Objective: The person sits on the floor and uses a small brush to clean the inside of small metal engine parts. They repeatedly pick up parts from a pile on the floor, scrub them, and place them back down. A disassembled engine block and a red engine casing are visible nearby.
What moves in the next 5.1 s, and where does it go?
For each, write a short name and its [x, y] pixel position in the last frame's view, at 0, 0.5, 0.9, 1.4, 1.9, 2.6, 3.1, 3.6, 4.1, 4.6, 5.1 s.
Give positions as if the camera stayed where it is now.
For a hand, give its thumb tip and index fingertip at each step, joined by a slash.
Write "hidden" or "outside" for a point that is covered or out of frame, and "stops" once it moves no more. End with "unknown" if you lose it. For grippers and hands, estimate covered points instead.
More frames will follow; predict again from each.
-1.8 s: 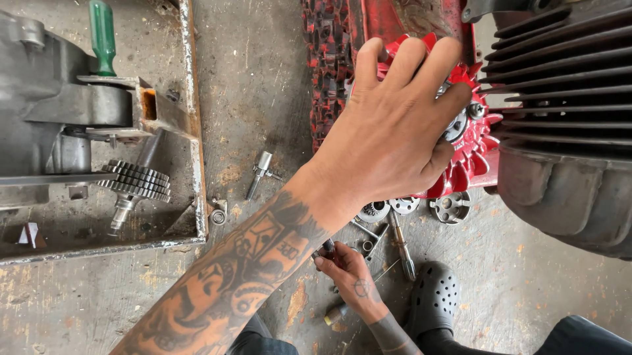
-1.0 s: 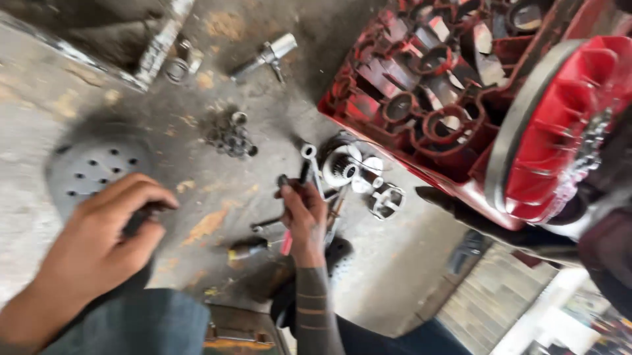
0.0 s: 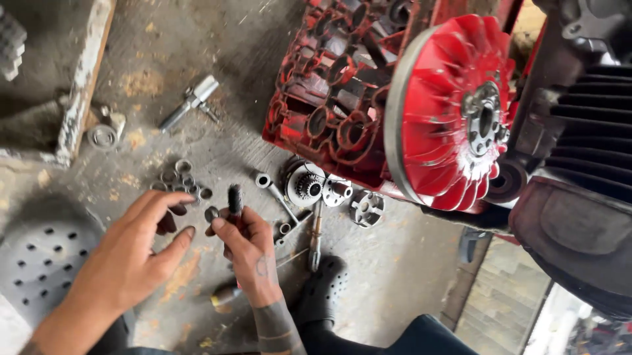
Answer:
small red-handled brush: [235, 205] [228, 203] [232, 203] [240, 197] [239, 197] [261, 186] [256, 162] [247, 163] [237, 166] stops
small round metal engine part: [211, 214] [209, 214] [212, 213] [215, 214] [213, 214] [232, 201] [234, 172] hidden hidden hidden hidden
left hand: [190, 235]/[191, 201] [211, 237]/[207, 204] [209, 231]/[212, 205] [204, 229]/[212, 205] [209, 231]/[210, 204] [191, 225]/[196, 208] [175, 236]/[180, 225] stops
right hand: [221, 224]/[218, 219] [217, 219]/[214, 224] [219, 218]/[215, 221] [222, 214]/[220, 209] [221, 214]/[219, 211] [242, 197]/[242, 200] [238, 171]/[246, 176] [236, 174]/[242, 175] [228, 176]/[235, 182] stops

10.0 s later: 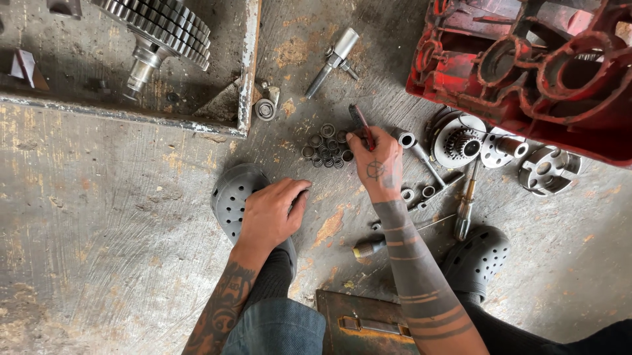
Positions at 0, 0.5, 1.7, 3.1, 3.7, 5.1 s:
small red-handled brush: [364, 128] [363, 129] [368, 144] [363, 146] [366, 144] [372, 141]
right hand: [351, 138]/[357, 144] [351, 139]/[356, 146] [359, 152]/[362, 151] [357, 160]/[362, 157] [358, 158]/[363, 158] [360, 151]/[366, 150]

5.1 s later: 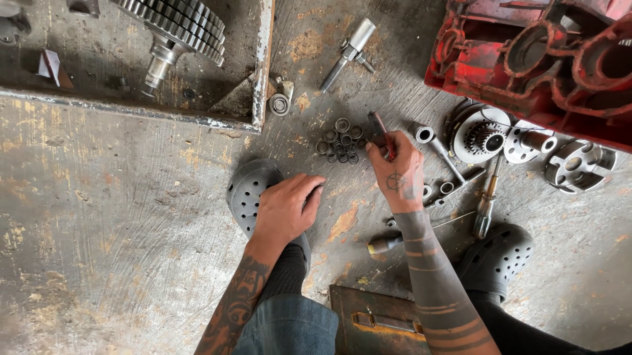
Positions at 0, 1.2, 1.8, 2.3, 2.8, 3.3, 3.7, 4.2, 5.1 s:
small red-handled brush: [384, 134] [423, 180] [479, 174] [435, 187] [567, 289] hidden hidden hidden hidden
left hand: [318, 185]/[322, 181] [321, 193]/[326, 180] [237, 216]/[229, 199] outside unknown
right hand: [372, 145]/[378, 144] [421, 195]/[429, 180] [466, 187]/[472, 188] [434, 195]/[439, 184] [556, 281]/[559, 283] unknown

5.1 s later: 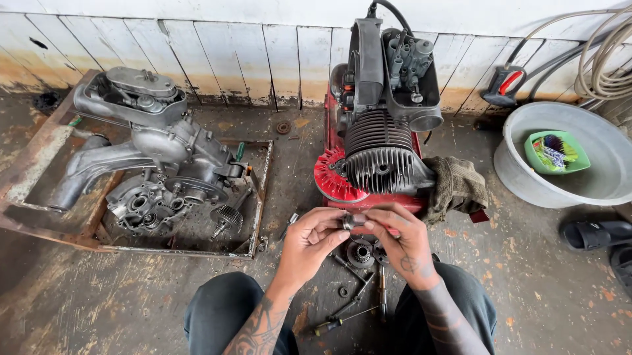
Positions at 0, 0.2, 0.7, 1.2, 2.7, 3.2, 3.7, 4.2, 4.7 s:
small red-handled brush: [365, 220] [362, 229] [364, 233] [371, 227] [376, 230] [370, 233] stops
right hand: [367, 228]/[365, 216] [364, 237]/[362, 226] [365, 238]/[364, 227] [373, 233]/[371, 221] [375, 238]/[375, 224] [374, 243]/[374, 229] stops

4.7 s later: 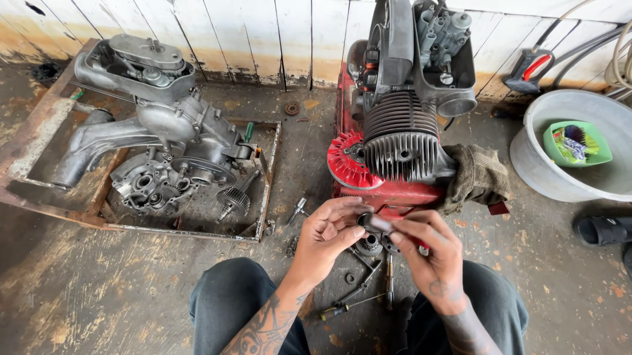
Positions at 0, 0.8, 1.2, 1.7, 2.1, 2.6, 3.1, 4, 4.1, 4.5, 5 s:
small red-handled brush: [387, 227] [387, 225] [387, 237] [393, 234] [390, 235] [388, 232] [386, 231] [393, 225] [400, 223] [387, 233] [391, 234]
small round metal engine part: [364, 220] [364, 220] [371, 226] [375, 232] [374, 229] [370, 227] [367, 223] [367, 226] [367, 227] [372, 230] [372, 223]
left hand: [360, 234]/[360, 201] [369, 236]/[362, 200] [372, 242]/[371, 208] [375, 248]/[379, 209] [371, 245]/[374, 208] [366, 243]/[365, 205] [364, 238]/[358, 215] [370, 243]/[369, 216] [369, 242]/[369, 216] [373, 245]/[370, 206] [373, 241]/[351, 191]
right hand: [391, 239]/[393, 223] [397, 236]/[394, 220] [396, 251]/[389, 233] [401, 248]/[403, 235] [402, 242]/[398, 234] [397, 242]/[394, 237] [397, 242]/[398, 235] [405, 239]/[404, 230] [412, 235]/[413, 226] [398, 243]/[399, 236] [400, 244]/[399, 237]

